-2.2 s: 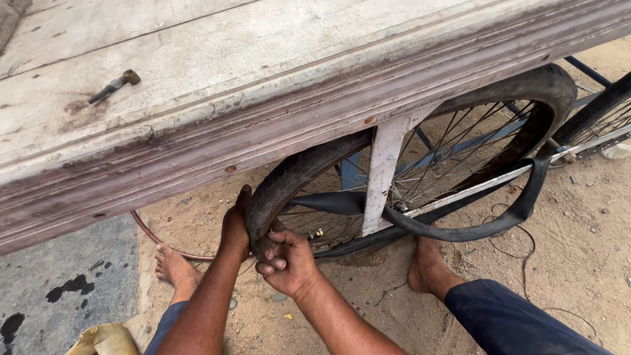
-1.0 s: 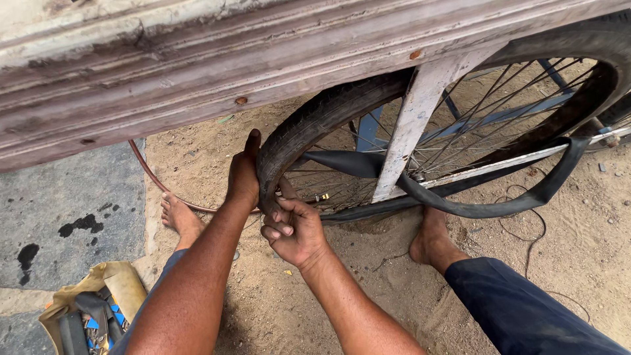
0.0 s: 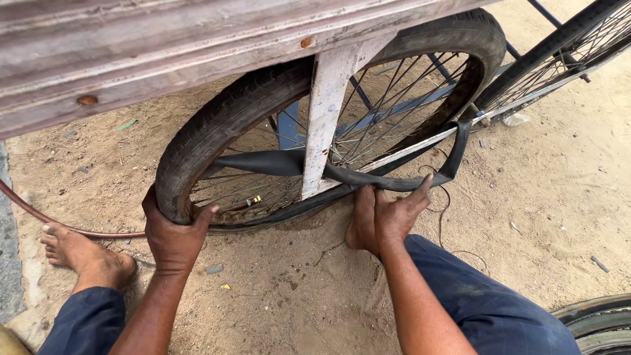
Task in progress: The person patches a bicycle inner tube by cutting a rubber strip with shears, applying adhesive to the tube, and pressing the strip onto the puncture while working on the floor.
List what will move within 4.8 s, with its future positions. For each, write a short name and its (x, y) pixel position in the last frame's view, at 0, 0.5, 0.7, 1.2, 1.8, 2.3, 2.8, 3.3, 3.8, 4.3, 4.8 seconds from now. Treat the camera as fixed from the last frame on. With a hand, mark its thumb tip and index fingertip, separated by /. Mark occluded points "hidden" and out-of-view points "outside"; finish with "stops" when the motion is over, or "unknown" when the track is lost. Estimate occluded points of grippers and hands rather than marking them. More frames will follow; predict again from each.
spoked cart wheel with black tire: (330, 123) (316, 151) (329, 132) (316, 137) (337, 118) (342, 140) (324, 123) (334, 119) (340, 126) (328, 142) (319, 137)
black rubber inner tube: (394, 183) (408, 144) (458, 129) (433, 111) (406, 151) (408, 162) (386, 153) (388, 151) (375, 159) stops
left hand: (210, 206)/(164, 188) (220, 140)/(200, 122) (218, 142)/(195, 123) (213, 143)/(183, 118) (214, 253)/(227, 229) (222, 254)/(225, 237) (208, 251)/(209, 232) (215, 252)/(220, 224) (183, 161)/(180, 168) (190, 181)/(180, 177) (188, 188)/(178, 187)
right hand: (378, 189)/(420, 177) (450, 142)/(448, 148) (373, 176)/(358, 185) (485, 132)/(482, 119) (255, 254)/(263, 217) (266, 242)/(260, 227) (246, 246)/(233, 231) (221, 245)/(210, 229) (233, 221)/(219, 201) (149, 166)/(202, 147) (192, 228)/(201, 218)

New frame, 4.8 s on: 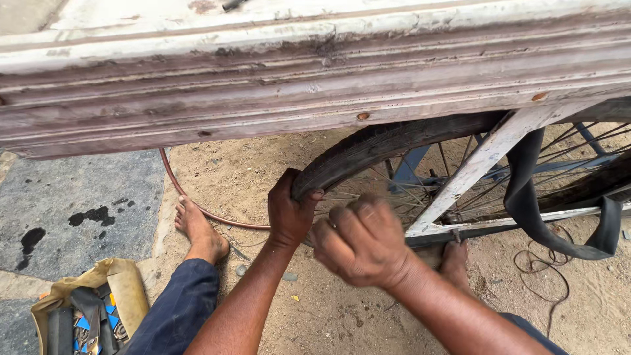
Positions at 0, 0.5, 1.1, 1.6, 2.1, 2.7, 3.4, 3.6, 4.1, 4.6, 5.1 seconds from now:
spoked cart wheel with black tire: (463, 173) (465, 182) (457, 176) (488, 169) (471, 171) (471, 175) (469, 168) (473, 177) (474, 170) (483, 172) (459, 165)
black rubber inner tube: (525, 207) (532, 214) (531, 210) (572, 211) (551, 218) (559, 230) (557, 224) (555, 229) (554, 217) (564, 224) (542, 214)
left hand: (322, 187)/(308, 183) (327, 192)/(315, 184) (297, 213)/(298, 202) (357, 222)/(342, 195) (304, 257)/(323, 247) (320, 261)/(319, 248) (323, 260)/(322, 245) (324, 263)/(325, 243) (293, 195)/(298, 194) (322, 224)/(290, 194) (317, 199)/(304, 194)
right hand: (318, 224)/(329, 218) (309, 241)/(314, 226) (359, 274)/(364, 246) (366, 264)/(367, 241) (357, 275)/(366, 246) (361, 274)/(354, 254) (344, 264)/(335, 249) (328, 262)/(320, 248) (312, 246)/(315, 226) (350, 251)/(355, 231) (556, 270)/(617, 301)

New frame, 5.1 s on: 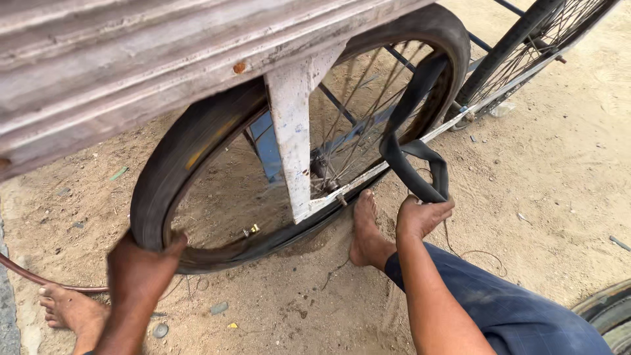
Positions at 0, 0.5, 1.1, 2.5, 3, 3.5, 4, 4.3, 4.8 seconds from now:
spoked cart wheel with black tire: (306, 143) (299, 153) (301, 142) (321, 137) (318, 137) (317, 135) (321, 134) (318, 137) (323, 136)
black rubber inner tube: (394, 153) (430, 128) (398, 142) (354, 195) (349, 193) (347, 191) (347, 199) (339, 201) (341, 205)
left hand: (186, 233)/(171, 235) (187, 191)/(162, 178) (181, 188)/(153, 176) (216, 281)/(223, 259) (226, 280)/(224, 259) (221, 279)/(214, 267) (231, 278)/(227, 263) (183, 240)/(140, 229) (178, 237)/(186, 221)
right hand: (413, 192)/(453, 195) (454, 103)/(465, 104) (409, 162)/(431, 144) (261, 268)/(259, 244) (260, 261)/(253, 253) (266, 262)/(248, 246) (249, 277)/(233, 264) (225, 276)/(216, 253) (211, 273)/(210, 250)

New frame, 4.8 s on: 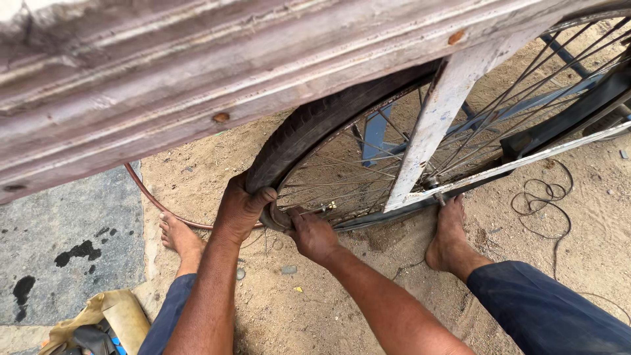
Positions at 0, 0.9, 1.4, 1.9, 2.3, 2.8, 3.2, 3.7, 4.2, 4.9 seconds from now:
spoked cart wheel with black tire: (439, 118) (389, 115) (424, 119) (413, 121) (417, 122) (417, 121) (412, 121) (421, 125) (421, 128) (404, 125)
black rubber inner tube: (434, 200) (434, 187) (387, 218) (359, 218) (364, 223) (367, 219) (368, 218) (364, 217) (358, 218) (360, 223)
left hand: (273, 194)/(277, 179) (279, 200)/(265, 208) (338, 147)/(298, 87) (270, 234)/(286, 210) (282, 238)/(286, 219) (284, 232)/(284, 214) (286, 239)/(295, 218) (294, 172)/(267, 162) (285, 187)/(277, 163) (282, 219)/(269, 214)
right hand: (287, 231)/(289, 209) (399, 192)/(400, 184) (355, 217)/(365, 212) (311, 245)/(322, 212) (321, 233)/(319, 230) (318, 235)/(300, 224) (294, 235)/(287, 225) (280, 234)/(279, 205) (271, 225)/(277, 218) (355, 246)/(347, 217)

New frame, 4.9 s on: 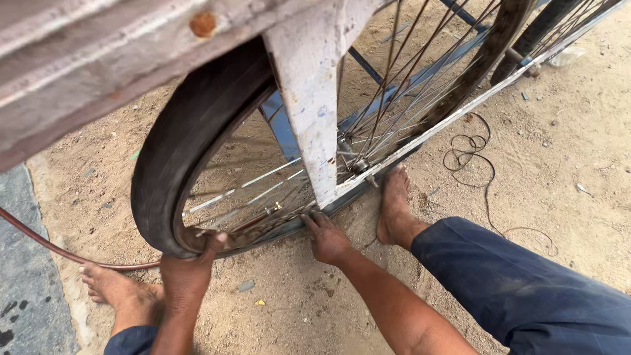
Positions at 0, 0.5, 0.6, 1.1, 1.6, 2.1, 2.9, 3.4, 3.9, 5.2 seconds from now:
spoked cart wheel with black tire: (330, 108) (337, 104) (334, 98) (333, 108) (331, 102) (338, 111) (346, 104) (340, 108) (341, 112) (345, 111)
black rubber inner tube: (315, 215) (305, 214) (305, 212) (296, 220) (303, 211) (311, 212) (304, 213) (276, 228) (267, 237) (300, 221)
left hand: (223, 235)/(208, 234) (245, 230)/(232, 202) (241, 264)/(257, 232) (215, 259)/(213, 236) (222, 252)/(217, 231) (198, 185)/(147, 174) (228, 221)/(171, 163) (219, 214)/(194, 225) (242, 265)/(255, 236) (226, 242)/(177, 225)
right hand: (316, 239)/(301, 212) (252, 260)/(256, 221) (254, 258)/(259, 222) (262, 254)/(257, 235) (248, 252)/(238, 236) (235, 241)/(231, 217) (239, 246)/(241, 224) (297, 233)/(296, 210) (270, 247)/(269, 237) (229, 248)/(222, 238)

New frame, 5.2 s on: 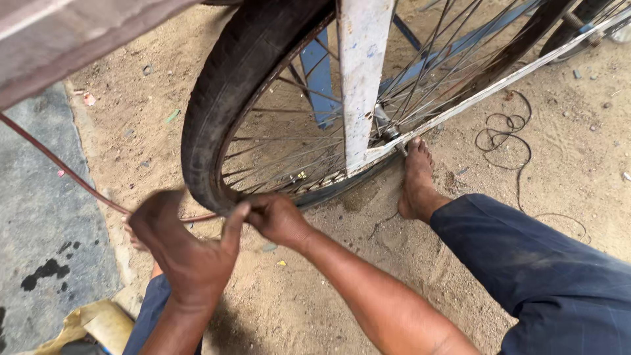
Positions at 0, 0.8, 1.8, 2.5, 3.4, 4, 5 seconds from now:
spoked cart wheel with black tire: (370, 84) (377, 77) (396, 67) (371, 78) (377, 77) (378, 74) (384, 77)
black rubber inner tube: (315, 197) (311, 198) (307, 199) (274, 211) hidden hidden hidden
left hand: (244, 209)/(198, 188) (232, 194)/(225, 158) (258, 195)/(233, 166) (251, 222)/(247, 203) (266, 222)/(265, 203) (220, 171)/(222, 160) (225, 177)/(247, 164)
right hand: (245, 218)/(239, 209) (241, 211)/(242, 197) (296, 216)/(296, 191) (294, 216)/(274, 204) (262, 214)/(256, 207) (245, 215)/(245, 189) (243, 212)/(250, 195)

